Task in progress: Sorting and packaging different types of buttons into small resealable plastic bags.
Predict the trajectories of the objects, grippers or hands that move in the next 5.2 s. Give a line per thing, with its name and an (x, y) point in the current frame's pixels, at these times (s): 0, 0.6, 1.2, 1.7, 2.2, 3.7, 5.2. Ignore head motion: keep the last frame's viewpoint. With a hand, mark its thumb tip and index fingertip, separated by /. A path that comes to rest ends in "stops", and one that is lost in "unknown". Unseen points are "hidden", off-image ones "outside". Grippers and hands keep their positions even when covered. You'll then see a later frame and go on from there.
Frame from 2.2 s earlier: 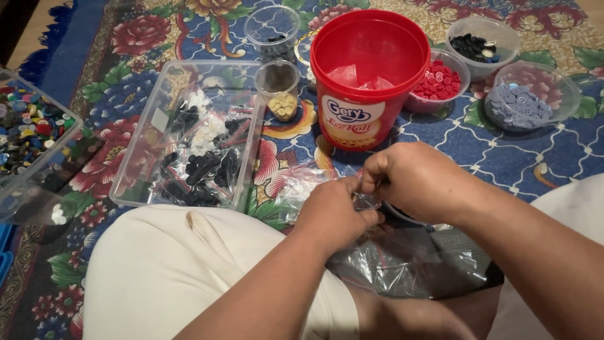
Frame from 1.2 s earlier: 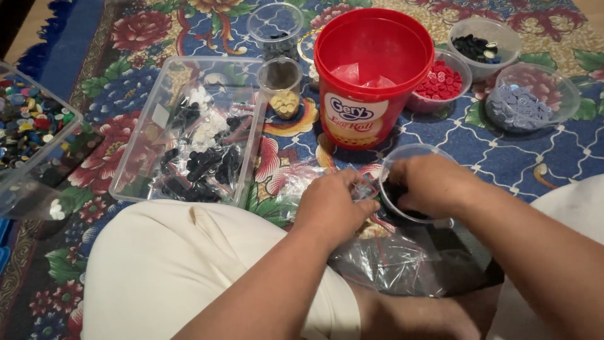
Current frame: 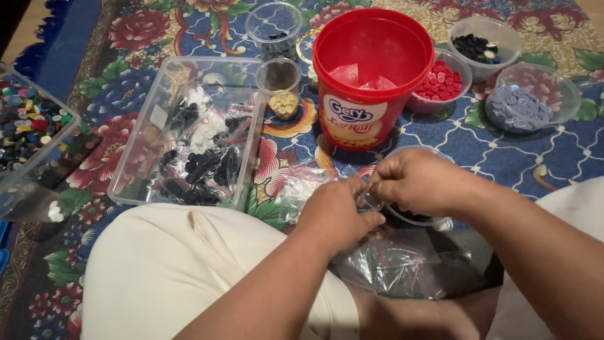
right hand: (382, 190)/(383, 202) (382, 194)/(375, 196) (380, 197)/(370, 198) (376, 203)/(369, 199) (386, 186)/(384, 182) (385, 197)/(376, 193) (406, 187)/(401, 178)

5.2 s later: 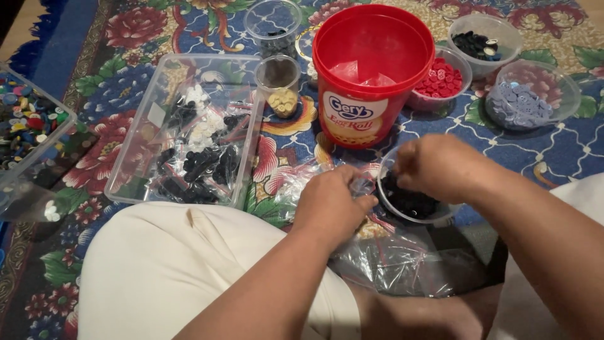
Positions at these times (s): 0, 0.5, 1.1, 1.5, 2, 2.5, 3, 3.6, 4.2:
right hand: (405, 185)/(400, 175) (406, 189)/(401, 182) (379, 187)/(378, 191) (372, 193)/(369, 182) (400, 197)/(401, 193) (377, 186)/(382, 186) (387, 173)/(386, 170) (382, 177)/(387, 180) (378, 193)/(379, 194)

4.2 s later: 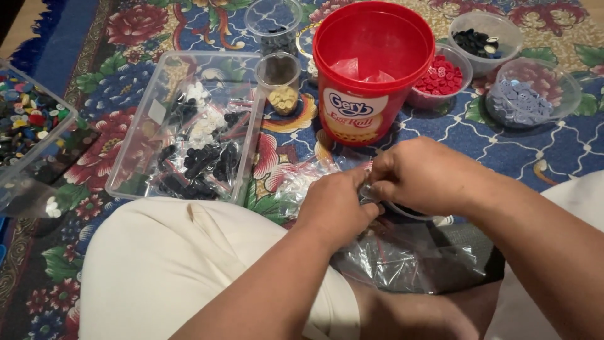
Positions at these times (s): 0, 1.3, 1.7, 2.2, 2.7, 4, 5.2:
small clear resealable plastic bag: (366, 190) (364, 191) (363, 189) (371, 167) (359, 168) (375, 187) (372, 183)
left hand: (369, 211)/(364, 185) (372, 210)/(365, 186) (368, 208)/(365, 184) (379, 192)/(366, 185) (381, 186)/(354, 142) (378, 208)/(379, 171) (375, 203)/(377, 165)
right hand: (379, 191)/(380, 193) (373, 196)/(376, 193) (371, 191)/(377, 190) (380, 164)/(383, 165) (376, 165)/(368, 170) (398, 183)/(381, 179) (397, 176)/(392, 181)

